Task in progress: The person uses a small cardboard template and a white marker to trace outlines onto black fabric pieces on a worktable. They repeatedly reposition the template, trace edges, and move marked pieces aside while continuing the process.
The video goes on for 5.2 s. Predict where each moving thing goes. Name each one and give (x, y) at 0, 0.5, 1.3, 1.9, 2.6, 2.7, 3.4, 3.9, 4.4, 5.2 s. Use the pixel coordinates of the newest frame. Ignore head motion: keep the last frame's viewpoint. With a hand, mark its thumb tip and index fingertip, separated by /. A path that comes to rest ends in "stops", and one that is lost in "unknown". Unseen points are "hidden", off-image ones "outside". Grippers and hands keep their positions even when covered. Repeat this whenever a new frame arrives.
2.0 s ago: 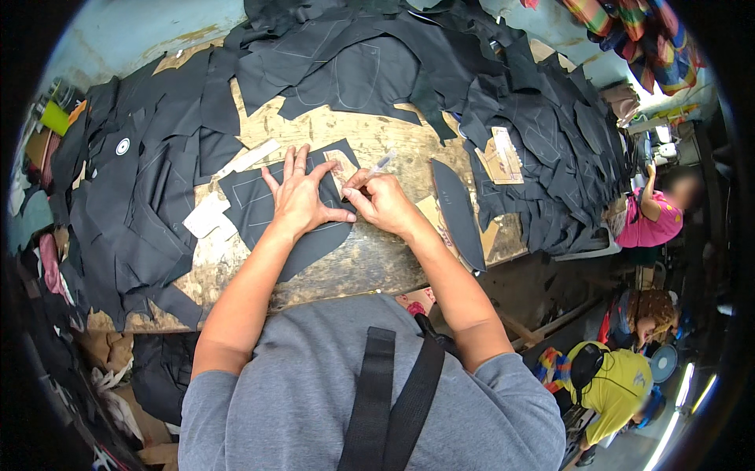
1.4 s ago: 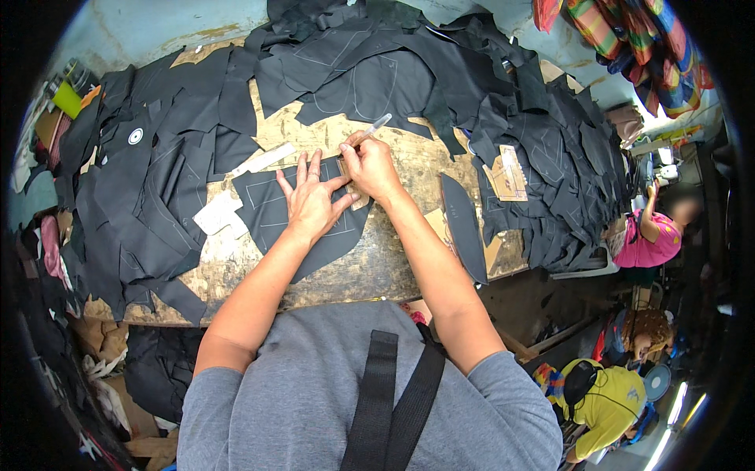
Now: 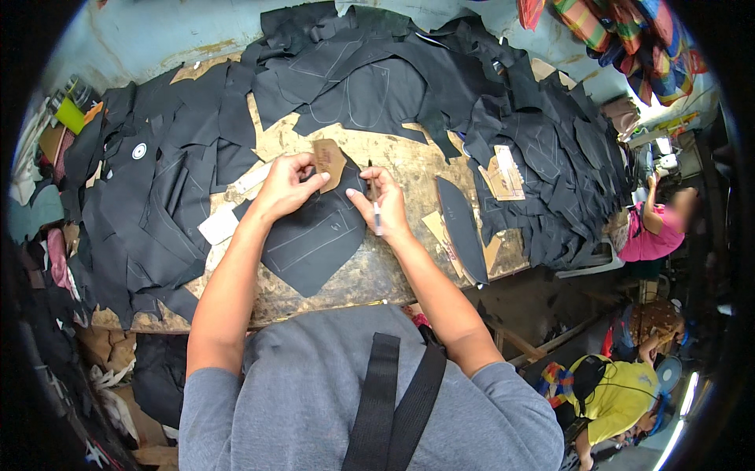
clear marking pen: (374, 198) (435, 213) (408, 246) (385, 245) (374, 243) (374, 244) (413, 222) (376, 236) (361, 182) (373, 266)
small angular cardboard template: (328, 162) (213, 167) (310, 212) (349, 226) (349, 225) (350, 226) (350, 225) (351, 222) (353, 232) (351, 222)
small marked black fabric piece: (309, 230) (331, 224) (303, 219) stops
left hand: (326, 177)/(325, 158) (233, 183)/(248, 171) (314, 223)/(307, 208) (346, 248)/(340, 215) (345, 247)/(336, 213) (342, 245)/(334, 213) (347, 253)/(336, 213) (350, 270)/(335, 213) (348, 251)/(343, 216) (350, 250)/(346, 219)
right hand: (351, 192)/(362, 178) (376, 193)/(390, 172) (373, 229)/(382, 213) (374, 230)/(376, 225) (362, 242)/(371, 222) (362, 242)/(370, 223) (378, 221)/(375, 216) (352, 249)/(357, 250) (337, 197)/(339, 197) (363, 247)/(365, 244)

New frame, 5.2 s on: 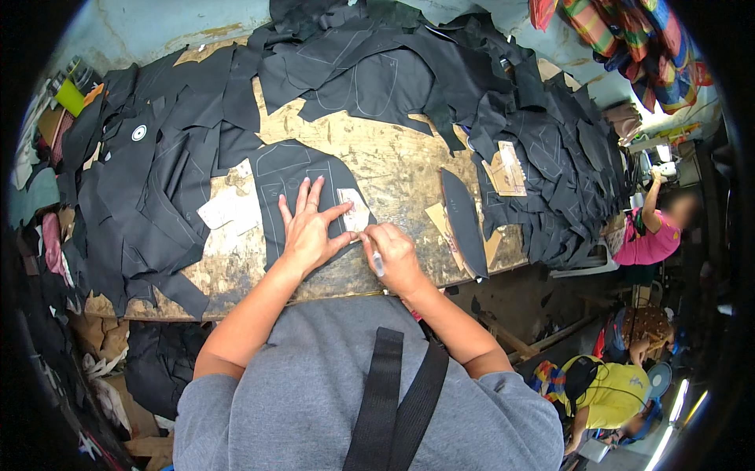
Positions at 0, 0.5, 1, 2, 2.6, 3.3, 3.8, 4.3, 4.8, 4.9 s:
clear marking pen: (375, 256) (371, 258) (410, 230) (401, 247) (340, 212) (587, 154) (378, 130) (373, 128) (384, 252) (402, 231)
small angular cardboard template: (353, 211) (353, 212) (275, 257) (371, 225) (446, 201) stops
small marked black fabric piece: (307, 205) (307, 205) (307, 205) (307, 205) (299, 209) (563, 114) (561, 128) stops
long marked black fabric piece: (372, 86) (372, 86) (372, 86) (372, 86) (372, 86) (372, 86) (372, 84) (374, 81) (317, 199) (297, 212)
white stepped pattern template: (229, 206) (229, 206) (229, 206) (229, 206) (229, 206) (229, 206) (331, 166) (316, 143) (355, 136) (355, 136)
left hand: (351, 239)/(348, 207) (350, 238)/(348, 207) (276, 286)/(272, 250) (295, 253)/(276, 219) (239, 217)/(217, 187) (246, 202)/(241, 192) (292, 165)/(291, 155) (322, 169)/(318, 162) (263, 199)/(246, 174) (234, 223)/(211, 204)
right hand: (365, 236)/(368, 233) (350, 251)/(351, 243) (395, 208)/(394, 196) (373, 225)/(380, 202) (338, 208)/(348, 194) (584, 128)/(600, 136) (378, 119)/(379, 104) (370, 115)/(372, 107) (368, 229)/(377, 217) (385, 217)/(395, 204)

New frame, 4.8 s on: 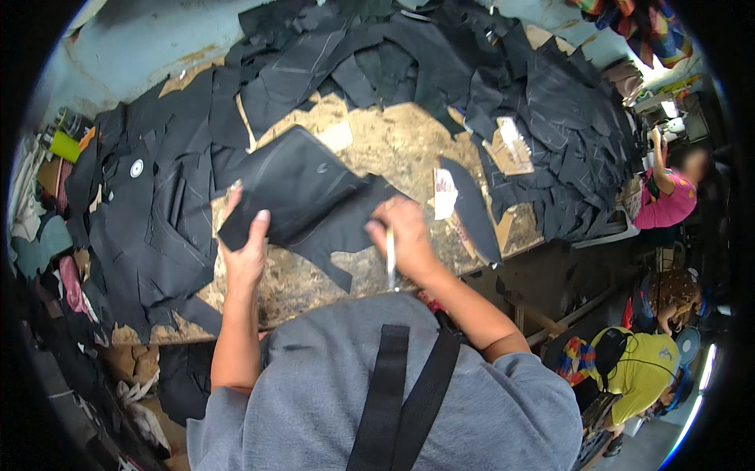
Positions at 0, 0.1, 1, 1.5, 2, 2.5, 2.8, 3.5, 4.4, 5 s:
clear marking pen: (390, 250) (408, 225) (380, 182) (387, 149) (401, 184) (430, 220) (393, 231) (444, 192) (403, 197) (395, 154)
long marked black fabric piece: (316, 206) (299, 222) (305, 246) (305, 246) (308, 241) (315, 228) stops
narrow cardboard strip template: (249, 171) (249, 171) (249, 171) (252, 164) (190, 197) (359, 214) (361, 208) (374, 195) stops
white stepped pattern template: (335, 135) (335, 135) (335, 135) (361, 123) stops
left hand: (262, 214)/(243, 192) (239, 241)/(215, 225) (266, 300)/(249, 288) (238, 184)/(234, 169) (190, 220)/(186, 197) (323, 241)/(322, 215) (356, 234)/(352, 193) (368, 221)/(364, 181) (374, 231)/(365, 178) (374, 222)/(369, 185)
right hand: (371, 229)/(379, 216) (388, 214)/(396, 199) (366, 174)/(366, 160) (372, 140)/(374, 124) (387, 179)/(394, 167) (407, 199)/(408, 191) (379, 220)/(377, 206) (409, 177)/(402, 169) (375, 207)/(381, 211) (375, 155)/(377, 157)

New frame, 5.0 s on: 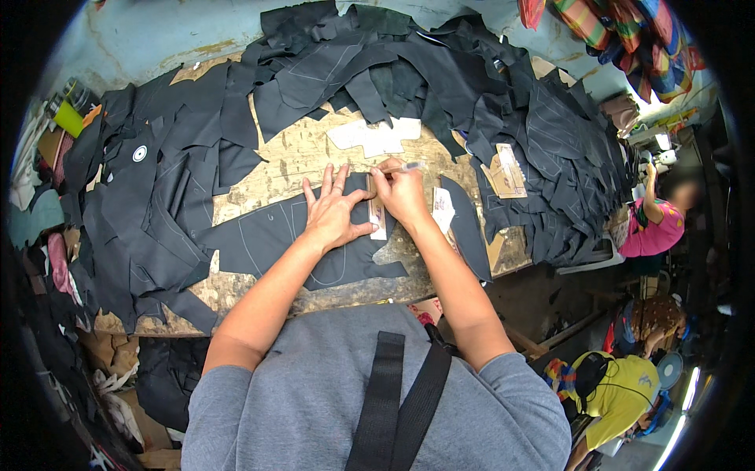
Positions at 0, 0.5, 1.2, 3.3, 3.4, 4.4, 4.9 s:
clear marking pen: (398, 170) (408, 240) (408, 246) (377, 169) (377, 168) (393, 248) (423, 219)
narrow cardboard strip template: (376, 208) (376, 208) (374, 207) (358, 220) (358, 219) (356, 218) (343, 224)
right hand: (379, 169)/(381, 171) (388, 229)/(392, 226) (384, 241)/(387, 237) (351, 180)/(358, 188) (355, 180)/(361, 187) (364, 248)/(366, 246) (388, 218)/(391, 219)

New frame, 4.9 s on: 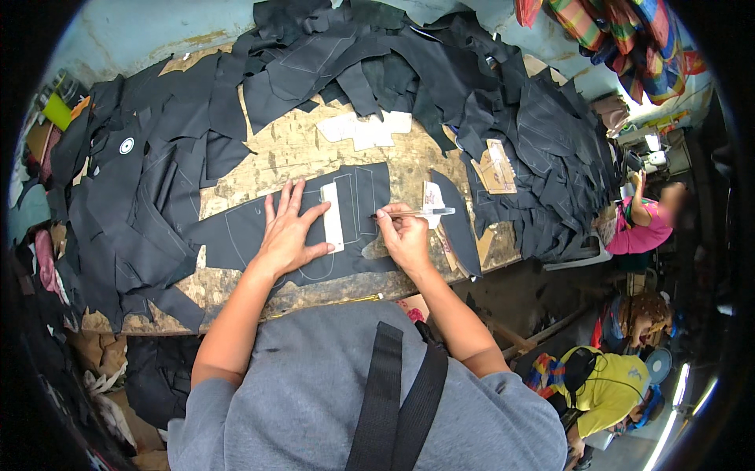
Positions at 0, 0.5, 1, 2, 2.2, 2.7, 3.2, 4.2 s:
clear marking pen: (413, 213) (404, 217) (398, 233) (396, 237) (396, 237) (399, 239) (398, 246) (394, 231)
narrow cardboard strip template: (332, 218) (325, 224) (324, 226) (328, 242) (328, 244) (326, 244) (328, 244) (335, 239)
left hand: (329, 251)/(326, 205) (323, 258)/(318, 214) (327, 262)/(316, 218) (348, 235)/(344, 195) (348, 238)/(344, 197) (348, 239)/(344, 202) (349, 237)/(345, 200) (353, 234)/(351, 197)

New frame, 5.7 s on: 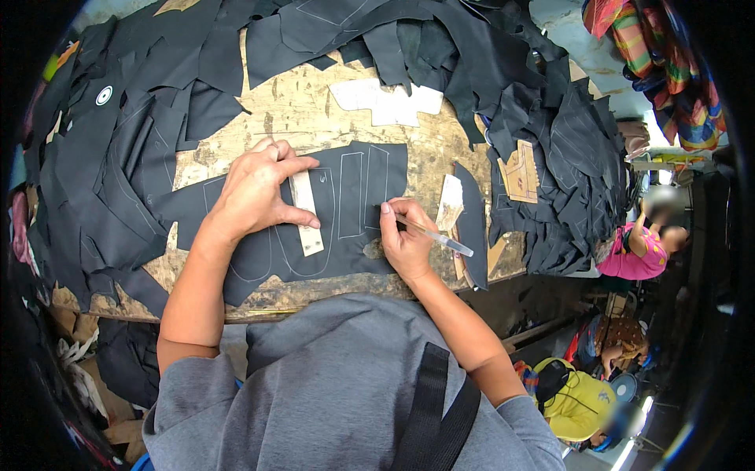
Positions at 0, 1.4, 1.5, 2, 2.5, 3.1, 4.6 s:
clear marking pen: (429, 233) (429, 229) (420, 222) (422, 221) (431, 220) (414, 218) (423, 234)
narrow cardboard strip template: (306, 212) (279, 209) (283, 211) (293, 199) (293, 198) (293, 199) (408, 196)
left hand: (310, 213)/(305, 164) (308, 186)/(309, 163) (310, 179)/(306, 165) (304, 160)/(295, 154) (295, 155)/(288, 150) (294, 157)/(286, 149) (389, 171)/(386, 163)
right hand: (384, 205)/(392, 211) (377, 207)/(382, 214) (368, 206)/(375, 212) (373, 204)/(377, 208) (391, 199)/(391, 206) (368, 202)/(371, 208) (425, 216)/(440, 187)

